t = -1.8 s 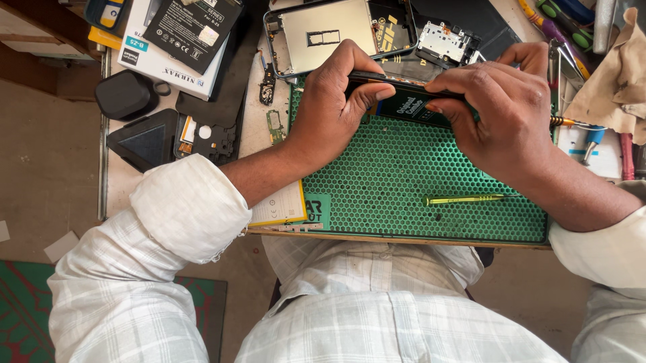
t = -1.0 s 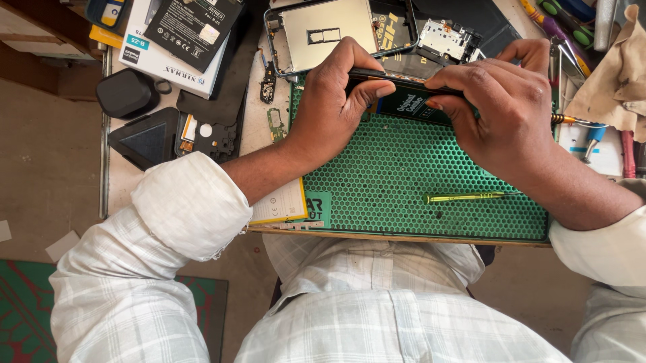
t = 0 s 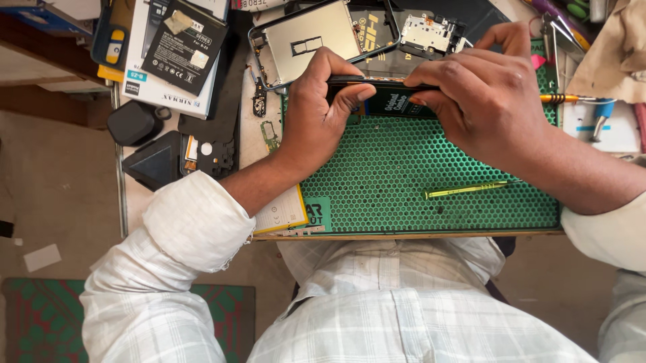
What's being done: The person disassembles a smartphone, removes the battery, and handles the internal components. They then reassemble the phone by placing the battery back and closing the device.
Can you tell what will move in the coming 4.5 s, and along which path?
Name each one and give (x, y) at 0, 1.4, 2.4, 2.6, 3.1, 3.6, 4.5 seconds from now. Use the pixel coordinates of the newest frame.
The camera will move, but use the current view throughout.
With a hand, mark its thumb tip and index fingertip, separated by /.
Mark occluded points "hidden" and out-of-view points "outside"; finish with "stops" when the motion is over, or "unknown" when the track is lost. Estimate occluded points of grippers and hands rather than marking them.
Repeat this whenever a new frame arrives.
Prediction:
black smartphone with Vivo Combo screen film: (404, 99) (403, 101) (406, 102) (406, 102) (404, 107) (404, 106) (408, 129)
left hand: (374, 88)/(352, 79) (375, 92)/(353, 83) (378, 92)/(355, 83) (378, 93)/(355, 84) (377, 95)/(355, 86) (376, 95)/(355, 86) (388, 110)/(364, 100)
right hand: (422, 98)/(419, 85) (414, 101)/(413, 83) (421, 100)/(419, 86) (420, 100)/(418, 86) (422, 103)/(421, 89) (422, 104)/(420, 92) (430, 112)/(422, 80)

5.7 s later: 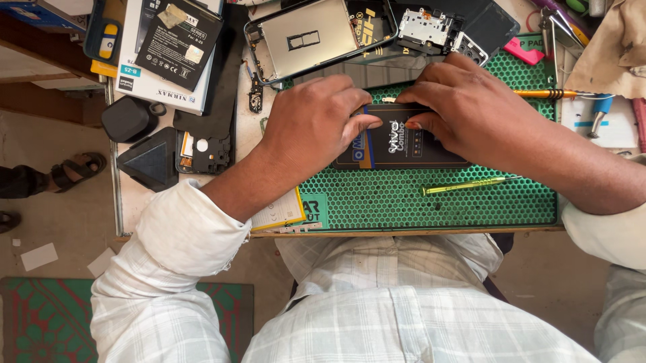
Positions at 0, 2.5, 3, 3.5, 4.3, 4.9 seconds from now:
white Nirmax box with black battery: (172, 52) hidden (159, 72) (166, 64) (147, 62) (128, 59)
right hand: (414, 127)/(404, 99) (412, 129)/(416, 105) stops

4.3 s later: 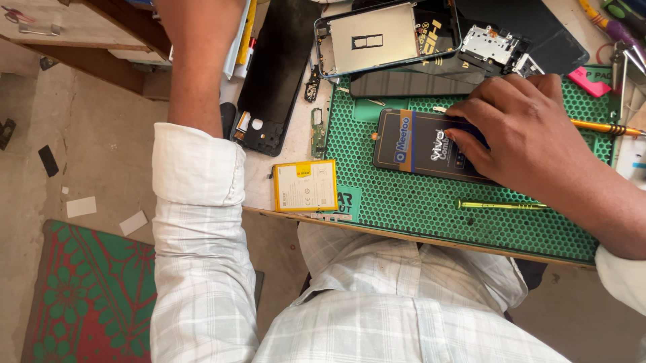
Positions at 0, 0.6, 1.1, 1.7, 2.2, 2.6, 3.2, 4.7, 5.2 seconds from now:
small black SIM card tray: (367, 41) (367, 41) (367, 41) (367, 41) (365, 42) (364, 41) (363, 43) (425, 97) (442, 110)
white Nirmax box with black battery: (218, 39) (205, 31) stops
right hand: (450, 134)/(456, 113) (447, 134)/(453, 113) (447, 135)/(453, 114) (446, 135)/(452, 113) (447, 134)/(452, 113) (447, 134)/(452, 113) (446, 134)/(451, 113) (451, 124)/(468, 82) (446, 133)/(456, 105)

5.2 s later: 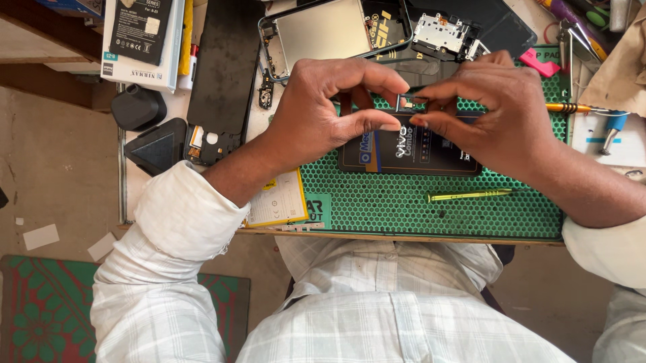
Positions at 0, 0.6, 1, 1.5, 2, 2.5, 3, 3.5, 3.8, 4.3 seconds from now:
small black SIM card tray: (410, 104) (401, 114) (400, 113) (399, 108) (400, 109) (398, 114) (361, 69) (326, 26) (330, 39) (330, 48)
left hand: (396, 125)/(400, 88) (397, 128)/(401, 96) (397, 128)/(402, 97) (395, 123)/(396, 92) (396, 123)/(395, 94) (394, 123)/(393, 103) (376, 90)/(374, 79) (319, 34)/(316, 24) (320, 46)/(321, 23) (316, 35)/(312, 26)
right hand: (416, 127)/(423, 97) (409, 145)/(414, 118) (409, 141)/(412, 116) (414, 132)/(410, 109) (415, 133)/(412, 109) (416, 131)/(409, 113) (419, 123)/(409, 109) (396, 162)/(398, 152) (396, 166)/(393, 152) (400, 169)/(397, 155)

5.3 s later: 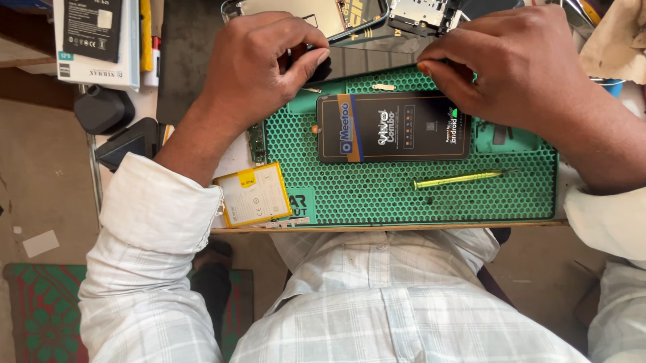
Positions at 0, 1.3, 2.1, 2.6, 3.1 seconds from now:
left hand: (321, 56)/(316, 47) (323, 57)/(318, 50) (334, 91)/(318, 79) (325, 116)/(322, 90) (325, 122)/(322, 92)
right hand: (427, 69)/(431, 58) (403, 133)/(411, 88) (400, 142)/(405, 91) stops

